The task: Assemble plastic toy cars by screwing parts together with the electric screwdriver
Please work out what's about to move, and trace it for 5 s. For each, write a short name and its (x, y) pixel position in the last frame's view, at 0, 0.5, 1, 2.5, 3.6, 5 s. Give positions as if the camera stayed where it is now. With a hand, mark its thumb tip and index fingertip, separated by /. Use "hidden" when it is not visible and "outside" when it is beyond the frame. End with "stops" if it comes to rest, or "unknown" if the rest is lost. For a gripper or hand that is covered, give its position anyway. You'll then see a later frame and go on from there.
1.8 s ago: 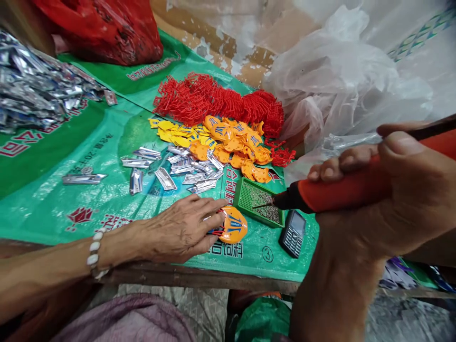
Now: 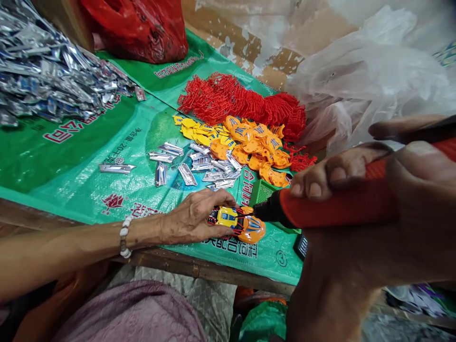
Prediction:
red electric screwdriver: (388, 188) (380, 192) (383, 195) (385, 207) (386, 210) (376, 210)
left hand: (234, 233)/(235, 209) (237, 235)/(237, 211) (238, 234)/(236, 218) (235, 232)/(233, 224) (236, 231)/(235, 222) (236, 235)/(236, 216)

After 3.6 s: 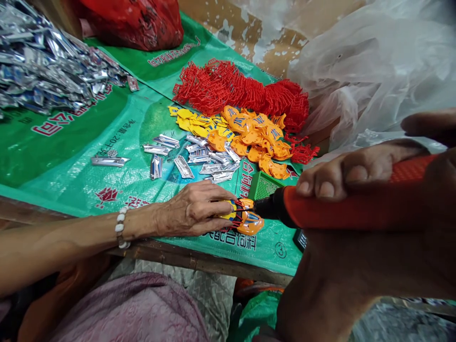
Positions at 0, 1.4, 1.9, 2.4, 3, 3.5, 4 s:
red electric screwdriver: hidden (386, 195) hidden hidden outside outside outside
orange, yellow and red toy car: (234, 215) (232, 217) (230, 217) (232, 216) (241, 222) (259, 227) (260, 228)
left hand: (233, 224)/(233, 214) (233, 227)/(234, 208) (234, 228)/(235, 206) (235, 227)/(236, 204) (233, 229)/(237, 221) (242, 236)/(260, 228) (245, 235)/(260, 227)

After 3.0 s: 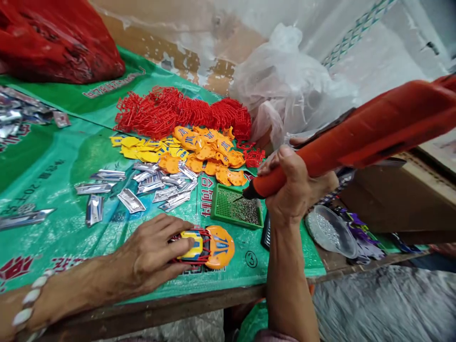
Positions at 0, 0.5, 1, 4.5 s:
red electric screwdriver: (363, 135) (336, 136) (330, 137) hidden
orange, yellow and red toy car: (197, 247) (218, 247) stops
left hand: (190, 259)/(194, 248) (204, 262)/(217, 248) (206, 259)/(218, 247) (206, 262)/(214, 249)
right hand: (285, 146)/(295, 144) (269, 145)/(278, 144) (269, 147)/(277, 145) unknown

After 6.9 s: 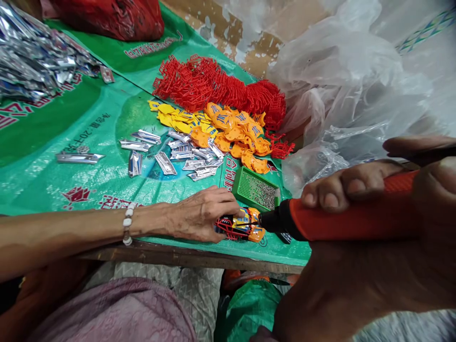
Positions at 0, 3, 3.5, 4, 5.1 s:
red electric screwdriver: (392, 207) (409, 75) stops
orange, yellow and red toy car: (239, 225) hidden hidden (213, 139) (210, 193)
silver toy car side panel: hidden hidden hidden (222, 162) (235, 203)

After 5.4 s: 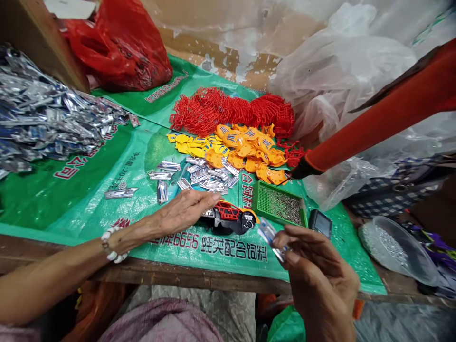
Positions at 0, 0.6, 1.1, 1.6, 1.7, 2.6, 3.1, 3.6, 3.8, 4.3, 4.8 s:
orange, yellow and red toy car: (227, 217) (221, 221) (222, 225) (222, 226) (227, 222) (227, 226) (233, 226) (233, 226) (233, 226) (233, 225) (232, 221)
silver toy car side panel: (274, 239) (235, 220) (223, 221) (242, 220) (253, 216) (250, 214) (226, 224) (233, 267) (232, 250) (233, 240) (236, 237)
left hand: (220, 196)/(217, 215) (220, 203)/(224, 213) (224, 220)/(235, 217) (223, 236)/(229, 203) (222, 235)/(231, 201) (225, 221)/(226, 197) (229, 220)/(227, 229) (220, 268)/(226, 274) (221, 255)/(224, 261) (221, 249)/(231, 243) (229, 247)/(236, 241)
right hand: (280, 244)/(280, 229) (243, 220)/(240, 208) (234, 224)/(226, 222) (246, 222)/(236, 213) (254, 218)/(251, 204) (259, 233)/(258, 218) (237, 267)/(245, 246) (236, 274)/(234, 266) (252, 269)/(253, 256) (253, 245)/(255, 219) (249, 238)/(247, 221)

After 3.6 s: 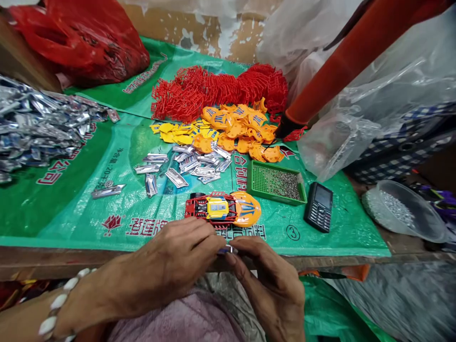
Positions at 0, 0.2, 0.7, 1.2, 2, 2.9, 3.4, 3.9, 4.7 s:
orange, yellow and red toy car: (222, 209) (222, 209) (223, 208) (222, 205) (222, 205) (222, 204) (225, 205) (225, 206) (222, 221)
silver toy car side panel: (225, 250) (223, 233) (224, 224) (227, 220) (228, 220) hidden hidden (219, 219) (228, 225)
left hand: (211, 253)/(219, 257) (211, 240)/(217, 245) (212, 233)/(223, 227) (218, 231)/(228, 224) (224, 232)/(221, 232) (222, 229)/(222, 233) (227, 224)/(232, 221) (226, 219)/(228, 194) (231, 221)/(222, 214)
right hand: (230, 256)/(226, 249) (246, 249)/(245, 237) (247, 226)/(246, 200) (243, 220)/(240, 203) (243, 220)/(239, 201) (242, 220)/(239, 202) (243, 220)/(240, 202) (242, 220)/(241, 199) (229, 233)/(228, 218)

